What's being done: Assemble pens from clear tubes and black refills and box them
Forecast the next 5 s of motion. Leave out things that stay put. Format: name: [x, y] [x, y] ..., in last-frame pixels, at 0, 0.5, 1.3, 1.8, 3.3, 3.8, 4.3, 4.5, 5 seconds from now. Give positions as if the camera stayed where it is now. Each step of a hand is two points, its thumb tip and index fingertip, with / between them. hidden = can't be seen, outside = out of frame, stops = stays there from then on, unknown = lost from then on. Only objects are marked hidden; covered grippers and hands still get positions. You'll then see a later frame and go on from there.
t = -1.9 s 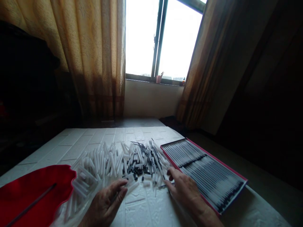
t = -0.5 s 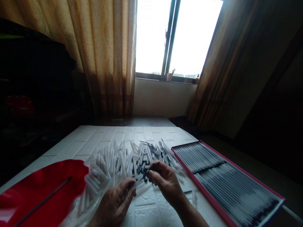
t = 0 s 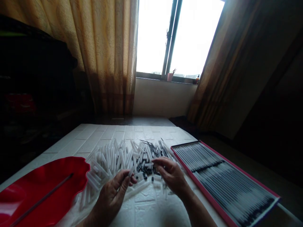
clear pen tube: [131, 173] [131, 174] [133, 176] [134, 178] stops
small black end plug: [152, 179] [152, 179] [152, 180] [151, 174] [142, 178] [141, 178] hidden hidden hidden
left hand: [130, 179]/[134, 178] [130, 179]/[131, 176] [131, 180]/[133, 176] [132, 182]/[134, 177] [133, 185]/[136, 180] [133, 187]/[138, 182] [135, 188]/[140, 185] [133, 186]/[138, 182] [133, 186]/[138, 182]
right hand: [155, 165]/[150, 163] [157, 180]/[149, 178] [158, 179]/[151, 180] [154, 176]/[150, 176] [141, 178]/[142, 176] [143, 179]/[142, 183] [141, 174]/[147, 191] [142, 176]/[140, 178] [142, 179]/[142, 182]

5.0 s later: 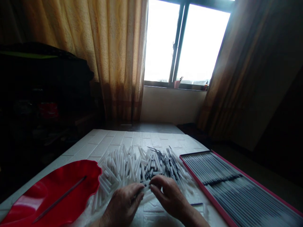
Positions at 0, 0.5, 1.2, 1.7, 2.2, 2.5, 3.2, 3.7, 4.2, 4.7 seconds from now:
clear pen tube: [145, 186] [146, 184] [146, 185] [147, 186] [145, 184] [146, 185] [144, 174] [139, 175] [128, 164] [133, 169]
left hand: [142, 193]/[147, 190] [143, 194]/[148, 191] [143, 193]/[146, 190] [144, 197]/[148, 193] [142, 193]/[146, 190] [142, 194]/[146, 192] [138, 179]/[138, 177] [133, 173]/[136, 172] [126, 167]/[129, 173] [133, 174]/[136, 179]
right hand: [151, 187]/[151, 190] [151, 183]/[153, 196] [152, 186]/[153, 191] [151, 181]/[159, 198] [152, 188]/[150, 188] [152, 186]/[154, 193] [163, 169]/[165, 181] [154, 178]/[157, 191] [158, 173]/[159, 184] [153, 182]/[151, 185]

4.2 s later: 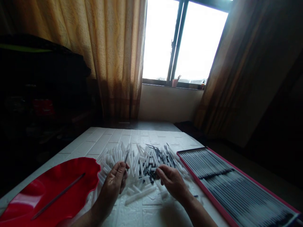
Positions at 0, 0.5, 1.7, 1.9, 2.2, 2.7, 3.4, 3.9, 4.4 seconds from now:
clear pen tube: [127, 160] [132, 165] [133, 167] [138, 172] [141, 174] [141, 177] [141, 180] [140, 183] [141, 184]
clear pen cap: hidden hidden hidden [150, 162] [151, 166] [148, 171] [148, 177] [146, 181] [145, 182]
left hand: [125, 162]/[128, 169] [132, 169]/[134, 174] [133, 171]/[136, 171] [137, 175]/[140, 176] [139, 179]/[141, 183] [139, 181]/[142, 183] [138, 185]/[142, 185] [137, 186]/[141, 187] [139, 185]/[141, 188]
right hand: [156, 169]/[157, 179] [152, 177]/[150, 180] [142, 173]/[140, 174] [150, 162]/[148, 158] [152, 164]/[152, 162] [148, 172]/[148, 169] [148, 172]/[154, 195] [146, 178]/[155, 194] [143, 176]/[153, 194]

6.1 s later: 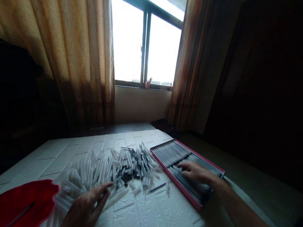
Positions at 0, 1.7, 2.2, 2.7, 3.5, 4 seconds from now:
left hand: [110, 195]/[113, 186] [109, 217]/[111, 206] [110, 218]/[107, 216] [110, 217]/[110, 211] [106, 213]/[105, 210] [104, 211]/[110, 205]

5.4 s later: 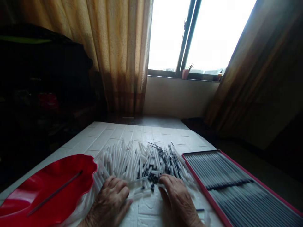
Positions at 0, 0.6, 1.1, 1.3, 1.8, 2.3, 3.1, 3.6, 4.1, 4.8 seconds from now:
clear pen tube: hidden hidden hidden hidden hidden [127, 200] [132, 172] [127, 174] [135, 174] [142, 181]
black pen refill: hidden hidden hidden hidden hidden [142, 184] [158, 178] [155, 177] [148, 176] hidden
left hand: [127, 197]/[130, 198] [135, 179]/[140, 179] [141, 180]/[143, 180] [136, 182]/[136, 185] [125, 182]/[129, 182] [133, 190]/[135, 188] [122, 167]/[120, 169] [117, 172]/[116, 171] [125, 175]/[120, 173] [136, 185]/[136, 182]
right hand: [164, 188]/[159, 185] [164, 170]/[159, 166] [165, 174]/[161, 170] [164, 180]/[159, 177] [164, 177]/[158, 175] [153, 188]/[149, 183] [174, 177]/[172, 175] [172, 177]/[170, 176] [164, 180]/[159, 175] [160, 180]/[152, 176]

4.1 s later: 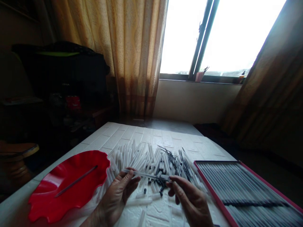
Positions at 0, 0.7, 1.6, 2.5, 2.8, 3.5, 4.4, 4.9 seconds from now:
clear pen tube: [144, 175] [151, 182] [149, 190] [146, 187] [142, 182] [144, 184] [146, 189] [147, 194]
small black end plug: hidden hidden hidden hidden hidden [152, 177] [153, 182] [155, 189]
left hand: [135, 174]/[131, 172] [145, 185]/[146, 182] [116, 210]/[123, 206] [142, 196]/[145, 193] [136, 192]/[142, 190] [137, 192]/[142, 188] [140, 197]/[146, 193] [142, 202]/[147, 195]
right hand: [173, 184]/[168, 179] [169, 183]/[161, 179] [166, 186]/[163, 181] [155, 182]/[152, 167] [158, 179]/[155, 181] [154, 180]/[152, 181] [155, 183]/[152, 184] [155, 185]/[156, 192]

